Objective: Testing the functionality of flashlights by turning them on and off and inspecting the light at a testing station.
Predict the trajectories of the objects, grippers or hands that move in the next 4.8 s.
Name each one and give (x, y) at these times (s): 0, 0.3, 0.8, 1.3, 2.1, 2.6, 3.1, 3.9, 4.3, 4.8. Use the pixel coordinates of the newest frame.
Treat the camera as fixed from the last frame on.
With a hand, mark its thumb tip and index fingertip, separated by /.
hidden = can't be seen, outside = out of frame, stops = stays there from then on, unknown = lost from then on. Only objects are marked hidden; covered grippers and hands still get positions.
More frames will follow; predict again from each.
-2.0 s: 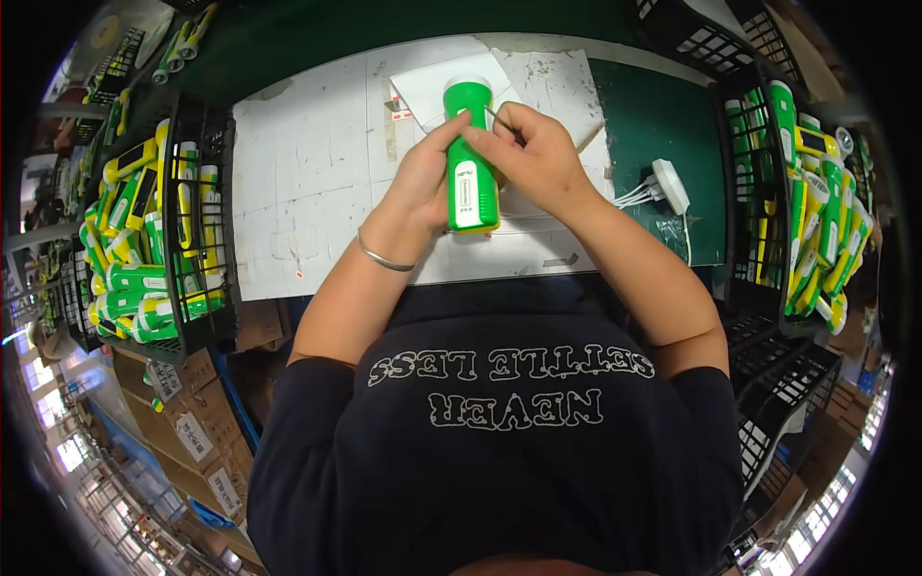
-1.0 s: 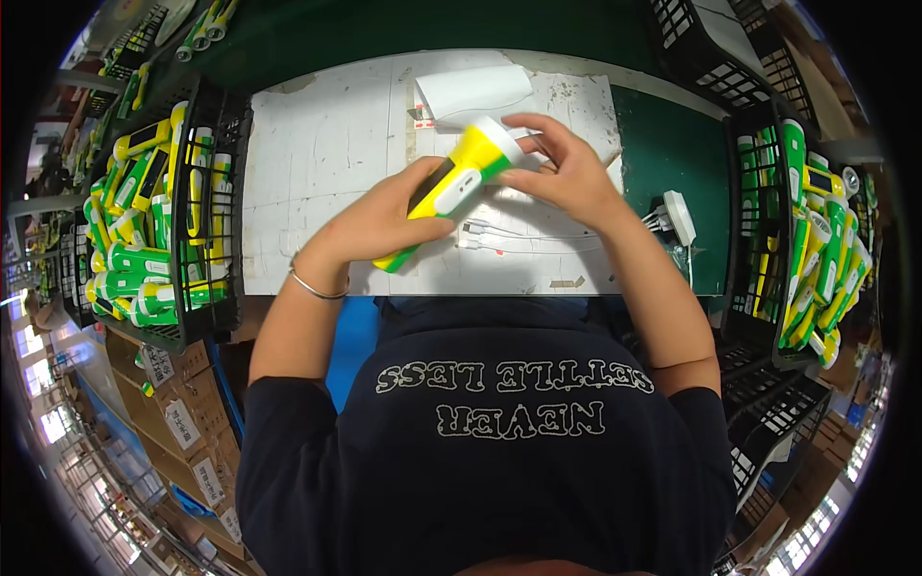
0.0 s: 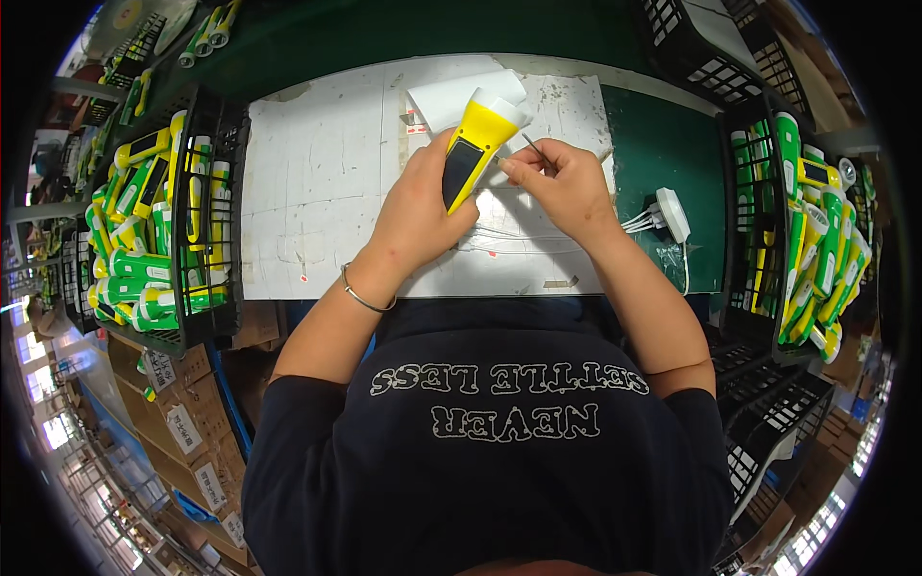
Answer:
green and yellow flashlight: (474, 151) (480, 154) (98, 219) (146, 224) (152, 218) stops
green and yellow flashlight: hidden hidden hidden (219, 23) (236, 17) (228, 12) (476, 148) (485, 182) (499, 189) (507, 188)
thin metal tool: (537, 150) (541, 145) (542, 158) (541, 170) hidden hidden hidden hidden hidden hidden
white charging cable: (503, 163) (504, 162) (486, 184) (486, 184) (486, 184) (486, 184) hidden hidden hidden hidden
left hand: (466, 203)/(452, 136) (473, 199)/(462, 134) (125, 215)/(137, 182) (152, 210)/(141, 215) (264, 33)/(241, 25) (251, 7)/(214, 5) (472, 80)/(467, 72) (473, 132)/(504, 146) (497, 147)/(513, 152) (483, 125)/(521, 142)
right hand: (505, 168)/(513, 172) (506, 164)/(512, 170) (526, 172)/(528, 169) (511, 177)/(513, 167) (518, 229)/(515, 217) (516, 212)/(515, 209) (490, 219)/(500, 168) (515, 228)/(514, 239) (524, 221)/(535, 214) (524, 231)/(542, 230)

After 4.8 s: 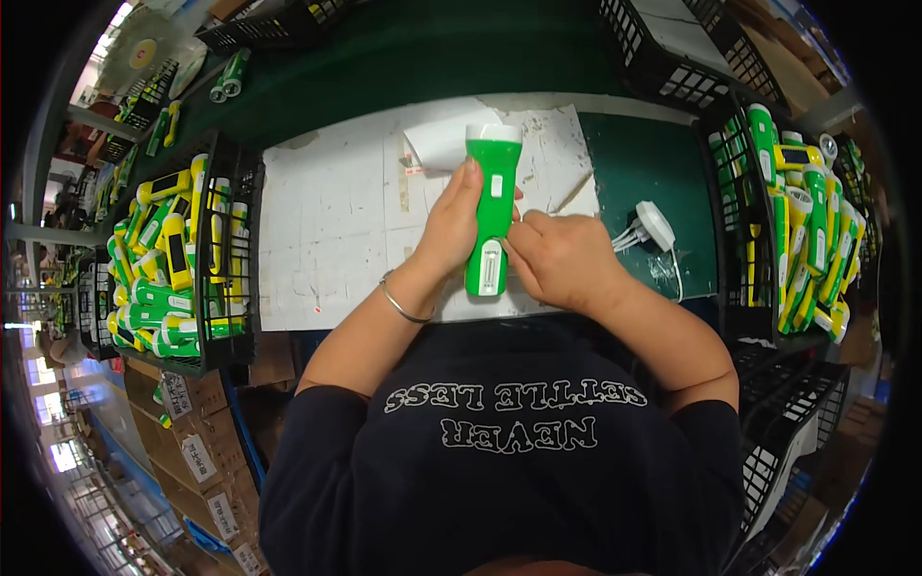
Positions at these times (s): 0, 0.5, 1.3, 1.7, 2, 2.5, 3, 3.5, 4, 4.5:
green and yellow flashlight: (491, 210) (467, 170) (485, 199) (465, 199) (433, 185) (467, 175) (394, 139) (175, 207) (175, 215) (175, 215)
thin metal tool: hidden hidden hidden hidden hidden (518, 172) (520, 190) (529, 201) (519, 223) (523, 221)
white charging cable: hidden hidden hidden hidden (475, 207) (491, 184) (489, 198) (473, 205) stops
left hand: (467, 158)/(504, 171) (446, 131)/(478, 138) (435, 244)/(445, 204) (418, 239)/(424, 201) (439, 231)/(426, 182) (469, 222)/(448, 169) (421, 186)/(383, 139) (185, 224)/(162, 220) (239, 171)/(206, 152) (235, 169)/(206, 154)
right hand: (512, 250)/(528, 247) (485, 265)/(524, 257) (529, 229)/(522, 161) (510, 221)/(502, 151) (475, 214)/(483, 196) (493, 190)/(498, 194) (494, 202)/(500, 207) (502, 208)/(504, 195) (503, 228)/(508, 216) (506, 221)/(509, 212)

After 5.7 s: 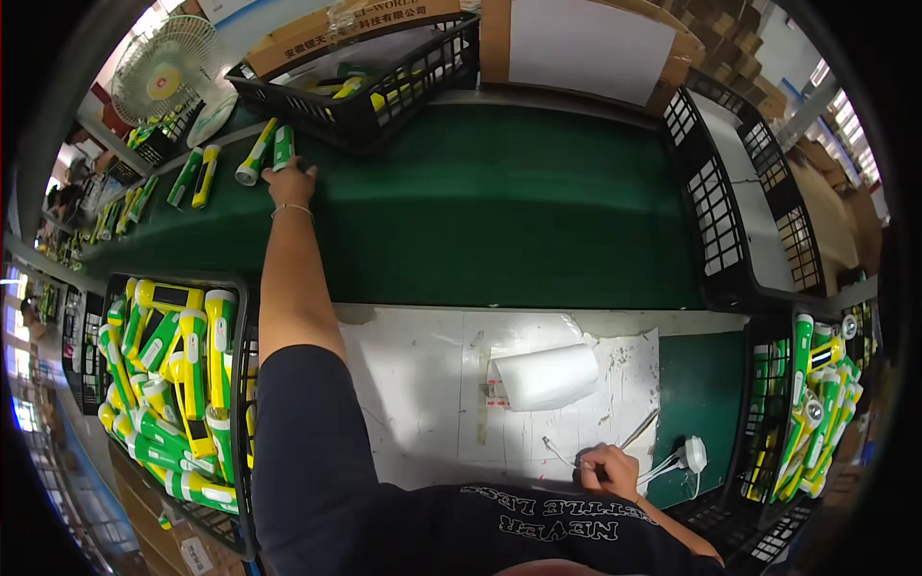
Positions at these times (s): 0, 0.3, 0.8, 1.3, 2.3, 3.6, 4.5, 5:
green and yellow flashlight: (284, 148) (361, 190) (583, 477) (574, 492) (606, 554) outside (607, 534) outside
white flashlight head ring: hidden (320, 174) (605, 382) (586, 397) (586, 502) outside (591, 491) (598, 517)
clear flashlight lens: hidden hidden hidden hidden (595, 518) outside (600, 504) hidden
thin metal tool: hidden hidden (601, 447) (623, 455) (631, 485) (614, 494) (645, 516) hidden
left hand: (330, 171)/(311, 152) (345, 174)/(296, 158) (566, 400)/(597, 401) (558, 415)/(578, 429) (582, 511)/(590, 465) outside (578, 490)/(593, 471) (574, 543)/(592, 511)
right hand: (588, 462)/(589, 460) (587, 460)/(588, 457) (588, 448)/(591, 441) (624, 462)/(613, 455) (625, 478)/(641, 445) (626, 488)/(621, 467) (658, 494)/(635, 470) (581, 535)/(595, 508)

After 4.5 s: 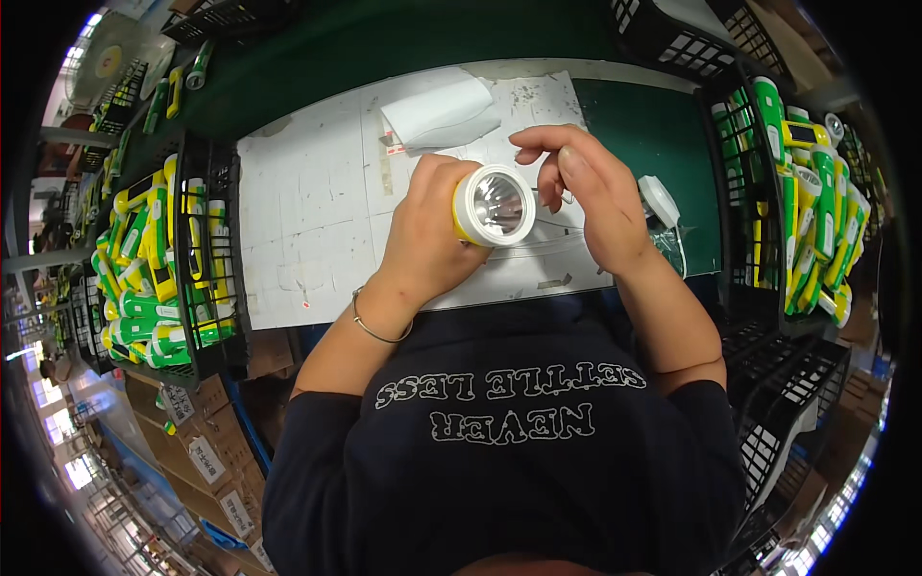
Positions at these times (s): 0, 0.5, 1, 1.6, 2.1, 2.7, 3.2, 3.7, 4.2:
green and yellow flashlight: (487, 207) (472, 275) (413, 294) (419, 208) (432, 214) (414, 199) (425, 207) (408, 204) (393, 200)
white flashlight head ring: (496, 206) (503, 225) (488, 178) hidden hidden (494, 165) (494, 165) (494, 165) hidden
clear flashlight lens: (497, 204) hidden hidden hidden hidden (454, 164) (423, 200) (403, 198) (386, 195)
left hand: (494, 223)/(487, 177) (506, 294)/(516, 245) (419, 292)/(468, 281) (448, 243)/(410, 165) (469, 235)/(419, 167) (436, 227)/(400, 156) (441, 237)/(402, 155) (426, 230)/(390, 161) (400, 223)/(389, 157)
right hand: (559, 161)/(520, 145) (482, 247)/(484, 202) (515, 212)/(471, 160) (456, 250)/(433, 195) (463, 238)/(438, 171) (487, 195)/(455, 129) (473, 224)/(406, 172) (459, 237)/(412, 133) (479, 181)/(473, 167)

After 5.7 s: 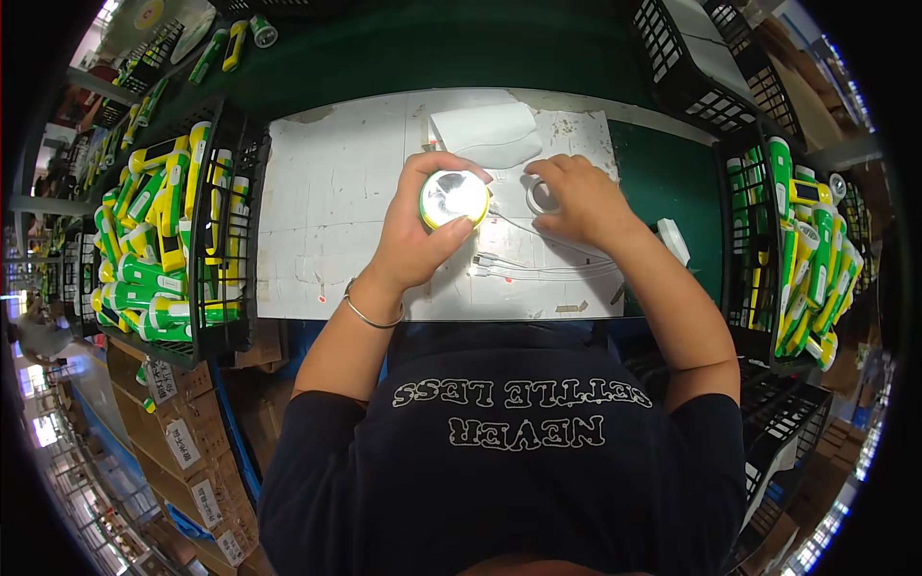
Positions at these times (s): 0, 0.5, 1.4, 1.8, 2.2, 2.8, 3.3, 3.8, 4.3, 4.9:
green and yellow flashlight: (454, 203) (445, 203) (460, 188) (469, 178) (471, 176) (474, 177) (457, 192) (482, 217) (480, 193) (493, 206)
white flashlight head ring: (545, 194) (477, 181) (468, 173) (480, 160) (483, 160) (486, 160) (418, 142) (455, 129) (473, 114) (512, 127)
left hand: (468, 225)/(458, 166) (463, 224)/(453, 158) (483, 212)/(470, 174) (493, 199)/(482, 169) (497, 193)/(485, 161) (499, 192)/(484, 162) (447, 179)/(423, 136) (417, 131)/(465, 107) (474, 155)/(498, 154) (485, 156)/(519, 184)
right hand: (541, 214)/(535, 172) (489, 221)/(482, 190) (498, 189)/(471, 147) (486, 177)/(511, 137) (469, 180)/(527, 144) (478, 188)/(512, 136) (481, 227)/(481, 159) (477, 282)/(470, 253) (532, 228)/(532, 192) (584, 219)/(585, 208)

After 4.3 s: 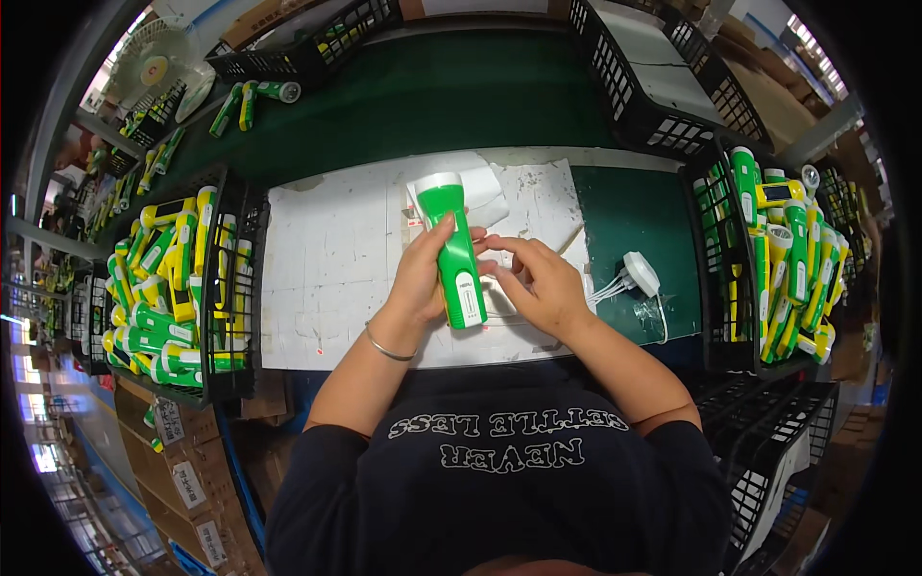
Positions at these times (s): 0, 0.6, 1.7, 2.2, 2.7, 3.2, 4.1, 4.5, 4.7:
green and yellow flashlight: (452, 252) (464, 263) (464, 254) (450, 246) (470, 251) (475, 256) (434, 261) (464, 239) (471, 232)
white flashlight head ring: (438, 183) (471, 192) (462, 183) (444, 176) (463, 181) (508, 234) (449, 206) (479, 199) (490, 199)
thin metal tool: (541, 266) (539, 265) (482, 283) (476, 276) hidden hidden hidden (520, 232) (526, 229)
white charging cable: hidden hidden hidden hidden hidden hidden (464, 266) (483, 247) (491, 245)
left hand: (443, 218)/(467, 215) (453, 219)/(486, 240) (442, 214)/(472, 213) (426, 210)/(452, 197) (472, 224)/(470, 210) (479, 280)/(472, 216) (444, 296)/(429, 252) (469, 284)/(447, 233) (465, 274)/(446, 222)
right hand: (499, 279)/(498, 247) (554, 265)/(555, 254) (493, 306)/(506, 300) (489, 311)/(502, 306) (475, 275)/(507, 274) (504, 269)/(486, 208) (470, 271)/(475, 258) (485, 254)/(489, 254) (489, 250)/(494, 250)

